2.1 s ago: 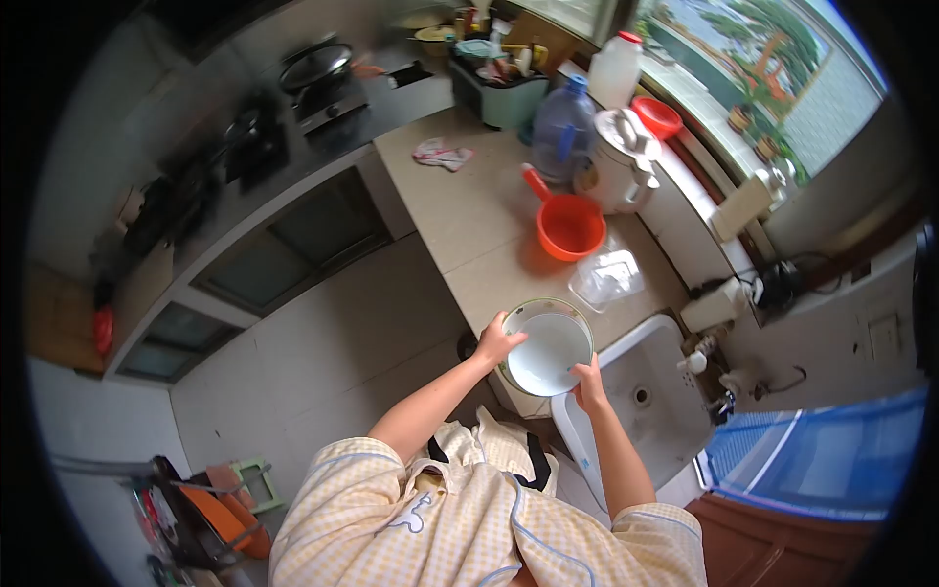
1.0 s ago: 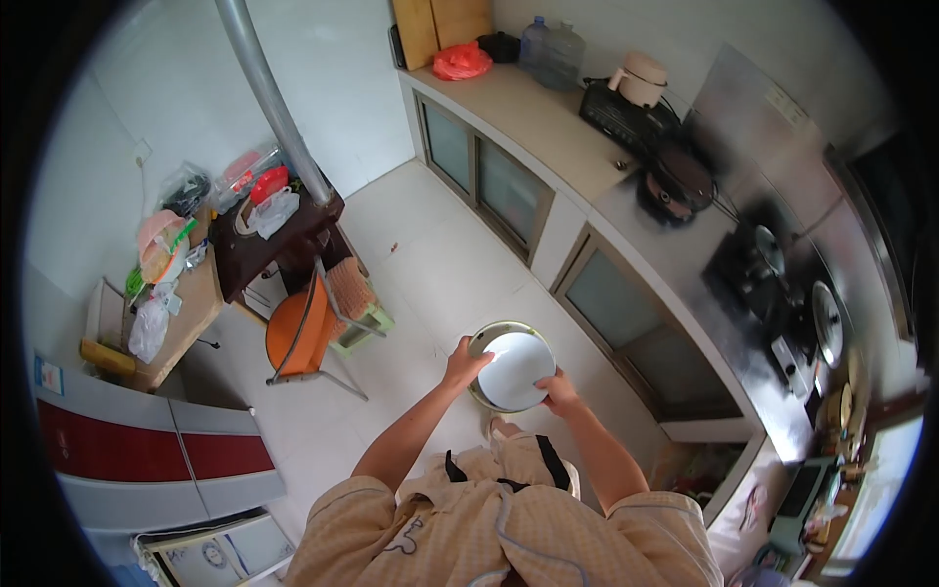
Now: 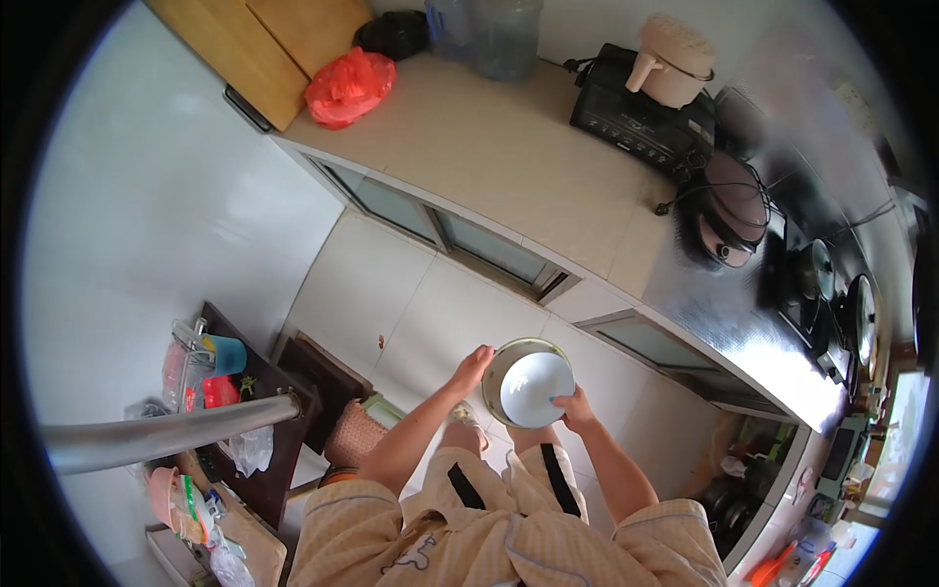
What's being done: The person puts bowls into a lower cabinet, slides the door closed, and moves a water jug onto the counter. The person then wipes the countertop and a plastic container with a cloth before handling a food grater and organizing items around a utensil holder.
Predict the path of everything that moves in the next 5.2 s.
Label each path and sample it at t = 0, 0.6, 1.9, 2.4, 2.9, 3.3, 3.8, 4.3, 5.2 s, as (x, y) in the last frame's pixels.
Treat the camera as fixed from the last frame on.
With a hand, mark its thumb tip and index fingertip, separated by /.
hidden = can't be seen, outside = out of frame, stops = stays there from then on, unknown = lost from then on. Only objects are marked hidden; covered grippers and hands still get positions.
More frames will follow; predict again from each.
plain white bowl: (537, 389) (537, 338) (529, 295) (526, 289) (523, 284) (517, 275) (520, 261) (525, 224) hidden
green-rimmed bowl with grape pattern: (525, 380) (526, 328) (517, 290) (516, 285) (516, 282) (514, 273) (513, 287) (516, 279) (516, 296)
sliding glass cabinet door: (491, 249) (491, 249) (461, 236) stops
left hand: (489, 347)/(496, 358) (525, 292)/(535, 286) (480, 244)/(483, 239) (486, 245)/(490, 239) (506, 267)/(498, 262) (502, 264)/(494, 263) (498, 253)/(494, 257) (516, 212)/(516, 216) (540, 189)/(539, 190)
right hand: (553, 406)/(551, 381) (542, 343)/(542, 333) (531, 306)/(534, 298) (529, 302)/(530, 293) (527, 299)/(529, 290) (525, 285)/(531, 274) (536, 283)/(531, 274) (535, 290)/(528, 281) (534, 304)/(529, 297)

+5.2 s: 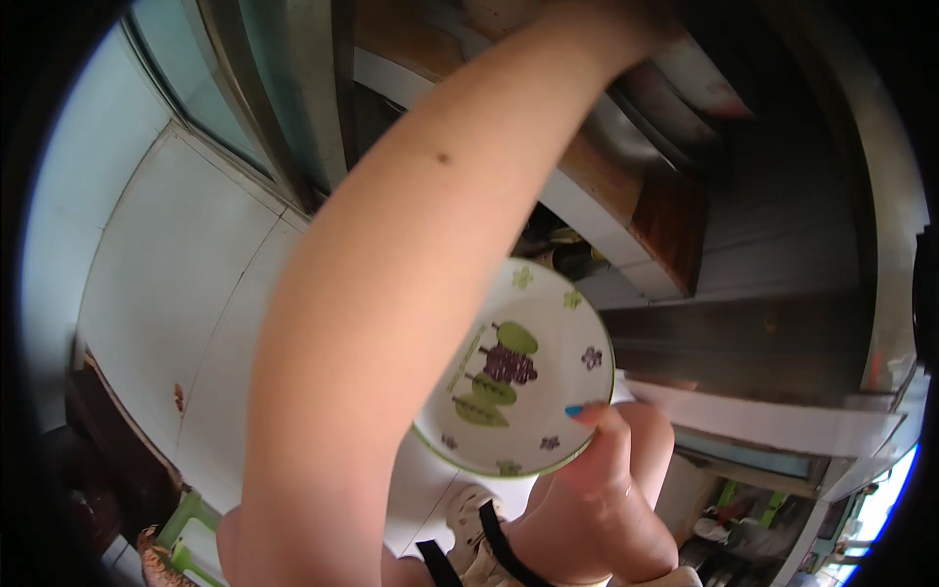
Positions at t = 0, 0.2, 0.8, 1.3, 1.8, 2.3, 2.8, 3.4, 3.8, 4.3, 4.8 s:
green-rimmed bowl with grape pattern: (509, 370) (516, 376) (531, 348) (608, 230) (710, 110) (738, 82) (706, 67) (702, 63) (684, 46) (684, 46) hidden
sliding glass cabinet door: (298, 88) (298, 88) (298, 88) (298, 88) (298, 88) (298, 88) (298, 88) (298, 88) (298, 88) (318, 32) (441, 97)
left hand: (661, 25)/(642, 33) (665, 38)/(647, 41) (610, 19)/(596, 26) (499, 49)/(532, 64) (699, 162)/outside (710, 39)/outside (667, 25)/outside (637, 32)/outside (391, 44)/outside (328, 73)/(350, 47) (555, 231)/(597, 226)
right hand: (581, 411)/(547, 370) (576, 410)/(542, 378) (580, 416)/(554, 377) (718, 358)/(683, 310) (818, 258)/(766, 191) (815, 164)/(785, 134) (777, 129)/(749, 120) (775, 138)/(760, 127) (720, 164)/(761, 140) (399, 247)/(388, 238) (528, 285)/(533, 253)

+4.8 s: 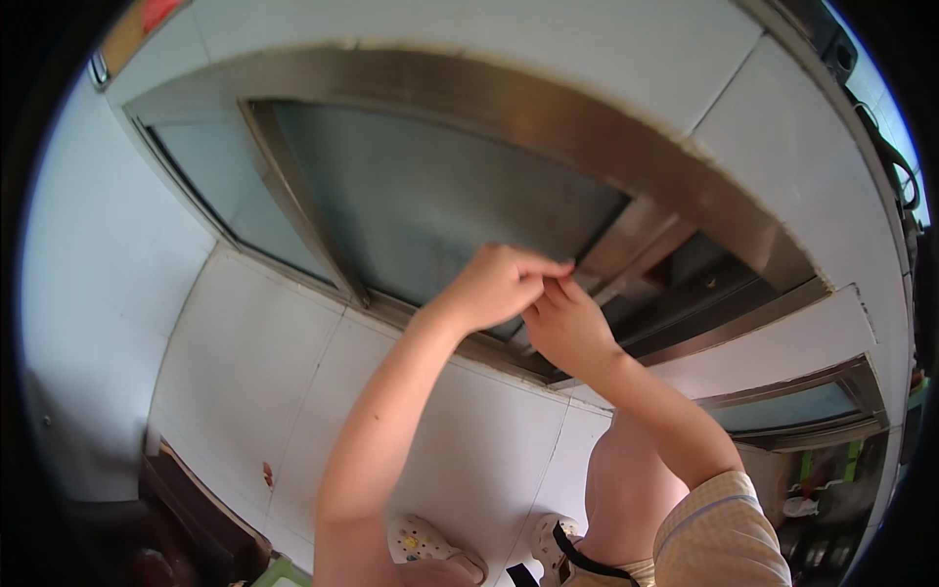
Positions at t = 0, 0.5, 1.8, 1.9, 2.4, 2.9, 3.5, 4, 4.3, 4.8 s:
sliding glass cabinet door: (448, 213) (486, 273) hidden hidden hidden hidden hidden hidden hidden hidden
left hand: (537, 279)/(565, 267) (623, 360)/(632, 321) unknown
right hand: (539, 320)/(537, 297) (571, 383)/(568, 352) unknown

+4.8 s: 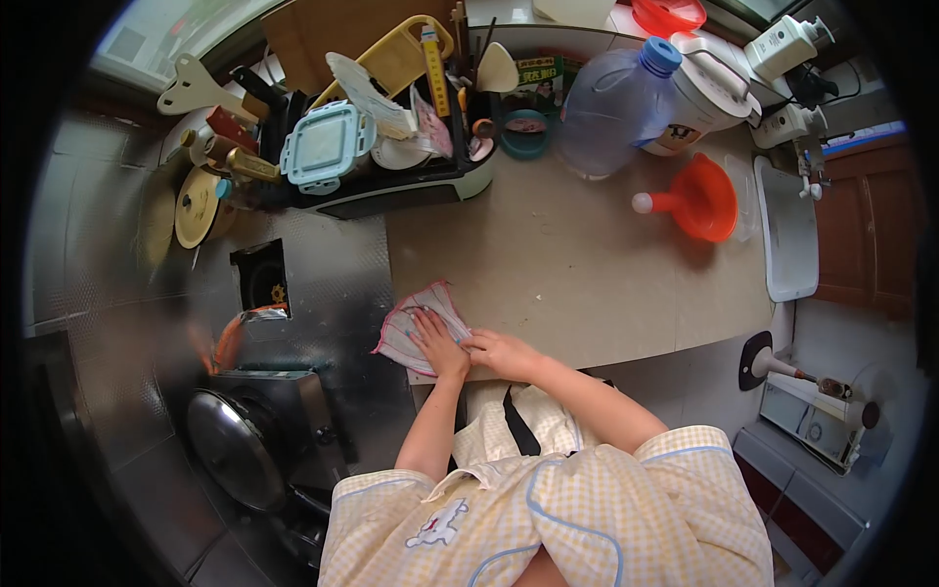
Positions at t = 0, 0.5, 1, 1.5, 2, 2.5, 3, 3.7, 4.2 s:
blue water jug: (616, 110) (616, 110) (616, 110) (593, 144) (652, 264) (706, 508) outside outside outside
white cloth with pink trim: (420, 329) (607, 267) (620, 260) stops
left hand: (464, 336)/(430, 311) (650, 278)/(638, 245) (619, 282)/(614, 242) (585, 199)/(546, 153) (619, 316)/(606, 242) (677, 505)/(715, 479) (627, 582)/(643, 579) outside outside
right hand: (482, 363)/(476, 359) (651, 310)/(648, 308) (663, 144)/(674, 126) (626, 183)/(631, 178) (663, 334)/(671, 329) (684, 532)/(689, 528) outside outside outside

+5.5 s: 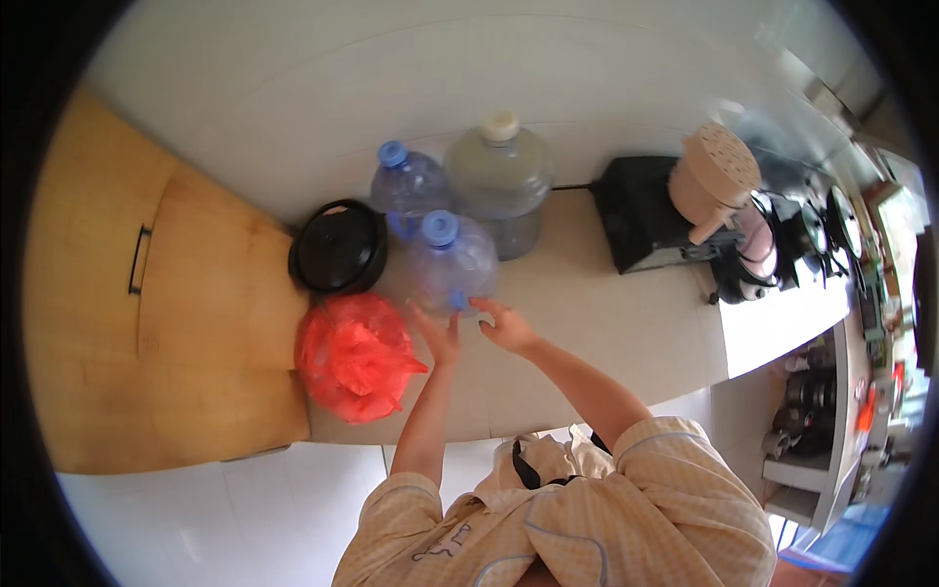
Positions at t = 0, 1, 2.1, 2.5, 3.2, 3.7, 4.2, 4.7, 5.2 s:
white cloth with pink trim: (856, 390) (856, 390) (856, 390) (859, 389) (870, 350) (862, 343) (859, 398) stops
left hand: (457, 315)/(414, 301) (767, 465)/(781, 456) (846, 412)/(849, 409) (852, 379)/(852, 377) (852, 356)/(854, 353) (851, 360)/(854, 354) (851, 360)/(854, 353) (872, 353)/(873, 346) (875, 344)/(878, 332)
right hand: (484, 326)/(474, 307) (772, 469)/(790, 457) (846, 419)/(847, 418) (854, 393)/(856, 393) (865, 353)/(870, 347) (857, 342)/(859, 337) (852, 401)/(856, 400) (870, 367)/(872, 365) (875, 364)/(878, 364)

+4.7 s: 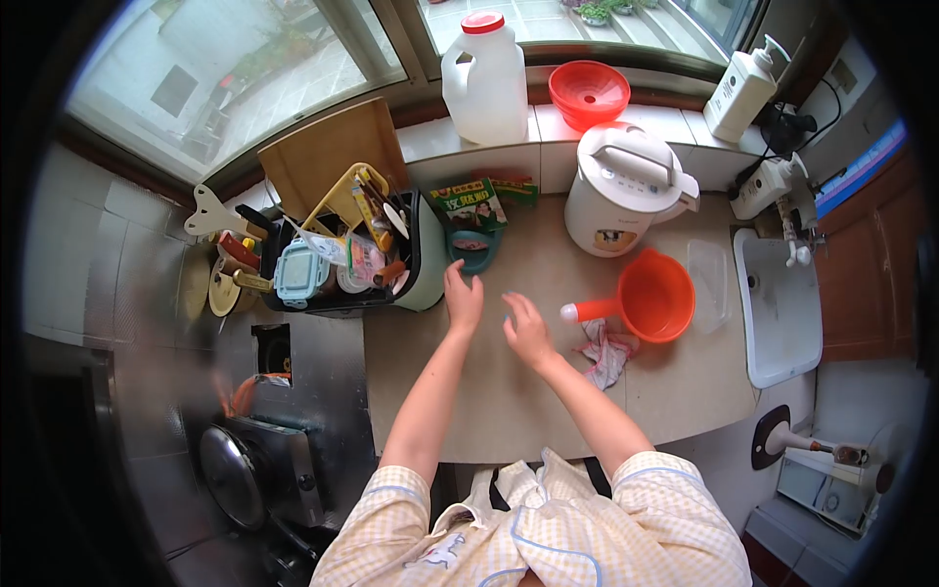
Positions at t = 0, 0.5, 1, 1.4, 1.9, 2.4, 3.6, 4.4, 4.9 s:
green seasoning packets: (474, 203) (481, 200) (497, 216) (510, 259) (473, 338) (414, 350) (376, 360) (443, 350) (451, 350)
plastic container with light blue lid: (301, 273) (301, 273) (301, 273) (301, 273) (301, 273) (301, 273) (306, 264) (275, 287) (371, 397)
left hand: (477, 278)/(459, 260) (464, 209)/(431, 195) (480, 221)/(454, 195) (487, 255)/(472, 237) (441, 330)/(432, 336) (398, 351)/(393, 332) (302, 275)/(302, 275) (273, 307)/(282, 299) (364, 414)/(365, 401)
right hand: (508, 322)/(507, 298) (524, 201)/(526, 178) (534, 228)/(520, 217) (543, 243)/(532, 237) (499, 327)/(489, 289) (436, 331)/(430, 311) (402, 356)/(398, 341) (459, 351)/(460, 344) (466, 359)/(470, 345)

